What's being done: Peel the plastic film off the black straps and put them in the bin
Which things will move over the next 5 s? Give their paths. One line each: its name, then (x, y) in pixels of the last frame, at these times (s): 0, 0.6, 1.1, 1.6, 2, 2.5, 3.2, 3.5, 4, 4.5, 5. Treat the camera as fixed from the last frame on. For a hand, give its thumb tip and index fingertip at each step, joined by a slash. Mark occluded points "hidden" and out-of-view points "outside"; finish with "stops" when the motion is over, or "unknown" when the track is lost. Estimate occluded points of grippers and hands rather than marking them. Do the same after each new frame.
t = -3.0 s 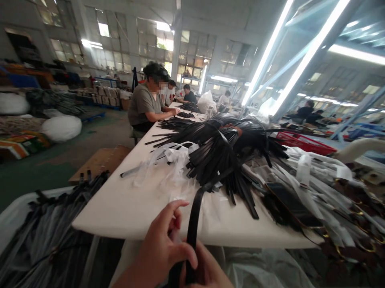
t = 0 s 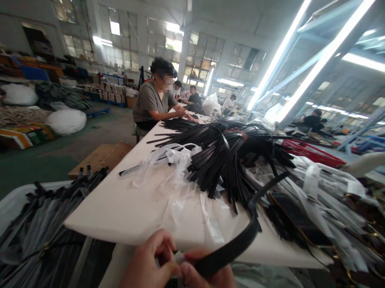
black strap: hidden hidden (246, 217) (237, 221) (239, 222) (237, 224) (240, 226) (237, 227) (242, 235) (258, 251) (251, 259)
clear plastic sleeve: (179, 258) (180, 263) (182, 266) (176, 271) (177, 280) (175, 283) outside (175, 287) outside outside outside

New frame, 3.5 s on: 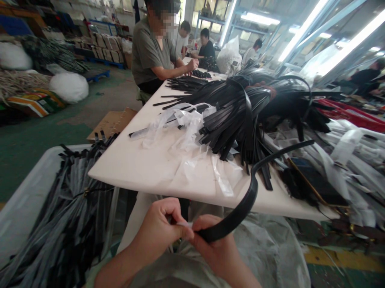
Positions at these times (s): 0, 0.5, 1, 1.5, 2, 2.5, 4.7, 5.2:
black strap: (253, 184) (260, 191) (288, 208) (276, 214) (278, 219) (278, 223) hidden hidden
left hand: (192, 230)/(181, 231) (183, 227)/(187, 232) (183, 229)/(181, 236) (172, 222)/(179, 231) (172, 221)/(179, 231) (177, 220)/(178, 233) unknown
right hand: (187, 230)/(193, 237) (191, 237)/(193, 227) (215, 237)/(210, 230) (196, 248)/(204, 247) (196, 255)/(204, 250) (199, 247)/(207, 246) unknown

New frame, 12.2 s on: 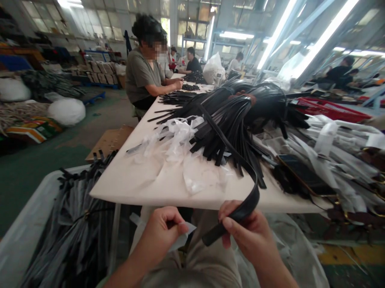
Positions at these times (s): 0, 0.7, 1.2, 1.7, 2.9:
black strap: (254, 182) (258, 186) (248, 185) (234, 184) hidden
clear plastic sleeve: (182, 235) (185, 234) (185, 235) (185, 242) (164, 253)
left hand: (189, 224)/(182, 234) (190, 234)/(177, 238) (188, 236)/(181, 240) (189, 237)/(187, 250) (168, 242)/(161, 266)
right hand: (224, 219)/(224, 218) (217, 210)/(221, 212) (203, 218)/(205, 218) (193, 232)/(191, 230) unknown

